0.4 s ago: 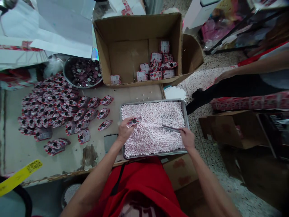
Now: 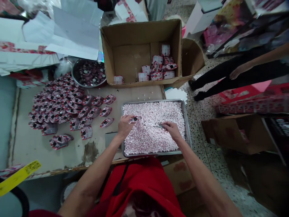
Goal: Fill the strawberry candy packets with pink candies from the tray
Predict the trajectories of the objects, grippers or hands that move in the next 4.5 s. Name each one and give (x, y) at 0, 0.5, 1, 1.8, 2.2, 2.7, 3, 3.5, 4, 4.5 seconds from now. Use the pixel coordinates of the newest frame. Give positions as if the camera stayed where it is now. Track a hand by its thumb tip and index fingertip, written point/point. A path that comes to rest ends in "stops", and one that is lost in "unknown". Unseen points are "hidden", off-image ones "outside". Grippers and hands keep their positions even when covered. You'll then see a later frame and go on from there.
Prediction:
long metal scoop: (157, 125) (151, 123) (178, 125) (158, 120) (161, 121) (156, 113) (149, 115) (169, 118) (153, 120) (149, 121)
strawberry candy packet: (134, 119) (138, 123) (122, 131) hidden hidden (96, 123) stops
strawberry candy packet: (144, 77) (144, 77) (144, 77) (144, 77) (140, 75) (139, 113) (138, 116) (139, 119) (135, 119) (138, 121)
left hand: (135, 122)/(135, 116) (139, 126)/(140, 121) (125, 132)/(121, 128) (135, 75)/(133, 71) (137, 76)/(134, 71) (138, 114)/(139, 110) (139, 119)/(140, 114) (138, 122)/(139, 117) (136, 122)/(136, 118) (138, 124)/(138, 120)
right hand: (163, 125)/(161, 125) (160, 122)/(156, 123) (189, 127)/(187, 126) (162, 123)/(160, 124) (170, 122)/(168, 123) (167, 113)/(166, 114) (158, 115)/(154, 116) (175, 119)/(173, 120) (164, 121)/(162, 121) (160, 120)/(156, 120)

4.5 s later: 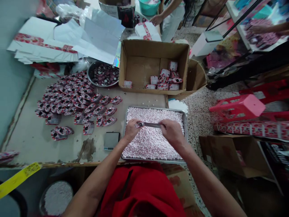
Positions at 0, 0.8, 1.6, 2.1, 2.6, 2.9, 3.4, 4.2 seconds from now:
long metal scoop: (152, 125) (153, 129) (160, 117) (157, 121) (162, 126) (154, 126) (143, 122) (179, 122)
strawberry candy packet: (140, 125) (97, 131) (97, 131) (97, 131) (97, 131) (97, 131) (97, 131) hidden
strawberry candy packet: (128, 84) (128, 84) (142, 111) (144, 121) (137, 119) (135, 120) (134, 123) hidden
left hand: (140, 127)/(140, 123) (113, 103)/(114, 101) (141, 111)/(143, 107) (145, 122)/(146, 118) (137, 121)/(137, 117) (134, 121)/(135, 118) (137, 125)/(137, 122) (128, 82)/(122, 83)
right hand: (162, 125)/(158, 125) (154, 127)/(153, 129) (170, 119)/(169, 120) (166, 121)/(162, 121) (167, 127)/(165, 127) (163, 127)/(161, 128) (152, 122)/(148, 124) (188, 123)/(185, 124)

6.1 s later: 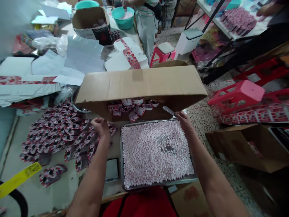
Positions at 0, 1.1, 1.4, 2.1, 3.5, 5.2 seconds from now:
long metal scoop: hidden (153, 137) (153, 144) (162, 146) (179, 144) (149, 147)
strawberry candy packet: hidden (123, 138) (133, 141) (142, 146) (116, 165) (110, 134)
strawberry candy packet: hidden (117, 123) (117, 123) (117, 123) (117, 123) (133, 145)
left hand: (108, 117)/(103, 116) (125, 143)/(121, 135) (131, 144)/(134, 138) (140, 150)/(142, 144) (118, 165)/(113, 162) (138, 139)/(132, 139)

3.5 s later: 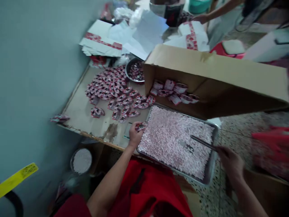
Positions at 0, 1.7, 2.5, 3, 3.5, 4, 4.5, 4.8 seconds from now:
long metal scoop: (203, 143) (173, 129) (175, 125) (175, 133) (174, 127) (201, 139) (175, 126) (176, 131)
strawberry candy packet: (141, 127) (143, 104) stops
strawberry candy packet: (150, 100) (159, 120) (163, 122) (157, 120) (159, 124) (139, 123) (112, 122) (112, 122)
left hand: (143, 128)/(140, 124) (165, 118)/(160, 116) (163, 124)/(167, 120) (158, 123)/(158, 118) (160, 126)/(162, 122) (140, 125)/(138, 122) unknown
right hand: (216, 149)/(213, 148) (184, 132)/(181, 133) (185, 129)/(181, 129) (178, 133)/(176, 134) (184, 128)/(180, 128) (212, 141)/(209, 142) (178, 125)/(175, 125) (183, 131)/(180, 133)

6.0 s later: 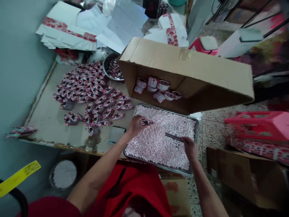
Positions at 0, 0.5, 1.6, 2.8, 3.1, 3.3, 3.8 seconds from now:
long metal scoop: (175, 137) (161, 130) (159, 133) (163, 134) (159, 131) (161, 131) (174, 138)
strawberry candy packet: (146, 122) (147, 126) hidden (124, 117) stops
strawberry candy packet: hidden hidden (139, 107) (146, 126) (149, 127) (146, 127) (146, 126)
left hand: (147, 126)/(146, 121) (145, 128)/(146, 124) (142, 108)/(139, 105) (149, 129)/(147, 126) (148, 130)/(150, 125) (148, 130)/(150, 125) (147, 129)/(147, 123)
right hand: (182, 137)/(180, 138) (174, 132)/(171, 132) (162, 132)/(160, 133) (169, 135)/(166, 134) (170, 133)/(166, 132) (168, 133)/(163, 132) (179, 138)/(177, 139)

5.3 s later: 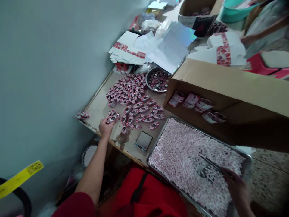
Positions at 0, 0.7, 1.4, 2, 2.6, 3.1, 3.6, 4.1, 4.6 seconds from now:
long metal scoop: (211, 163) (196, 157) (207, 151) (197, 147) (190, 143) (198, 160) (195, 151) (191, 150) (233, 166)
strawberry candy packet: (112, 119) (119, 123) stops
strawberry candy packet: hidden hidden (181, 118) (177, 136) (178, 137) (175, 136) (177, 139) (176, 144) (153, 140)
left hand: (117, 121)/(113, 118) (162, 110)/(164, 106) (182, 123)/(182, 115) (178, 131)/(173, 134) (175, 144)/(176, 132) (175, 140)/(175, 133) (172, 141)/(177, 137) (175, 147)/(180, 142) (152, 144)/(152, 139)
right hand: (222, 173)/(221, 172) (207, 166)/(204, 166) (218, 163)/(214, 162) (211, 156)/(207, 155) (196, 145)/(191, 143) (209, 167)/(205, 166) (208, 159)/(204, 157) (206, 156)/(200, 154) (245, 169)/(241, 168)

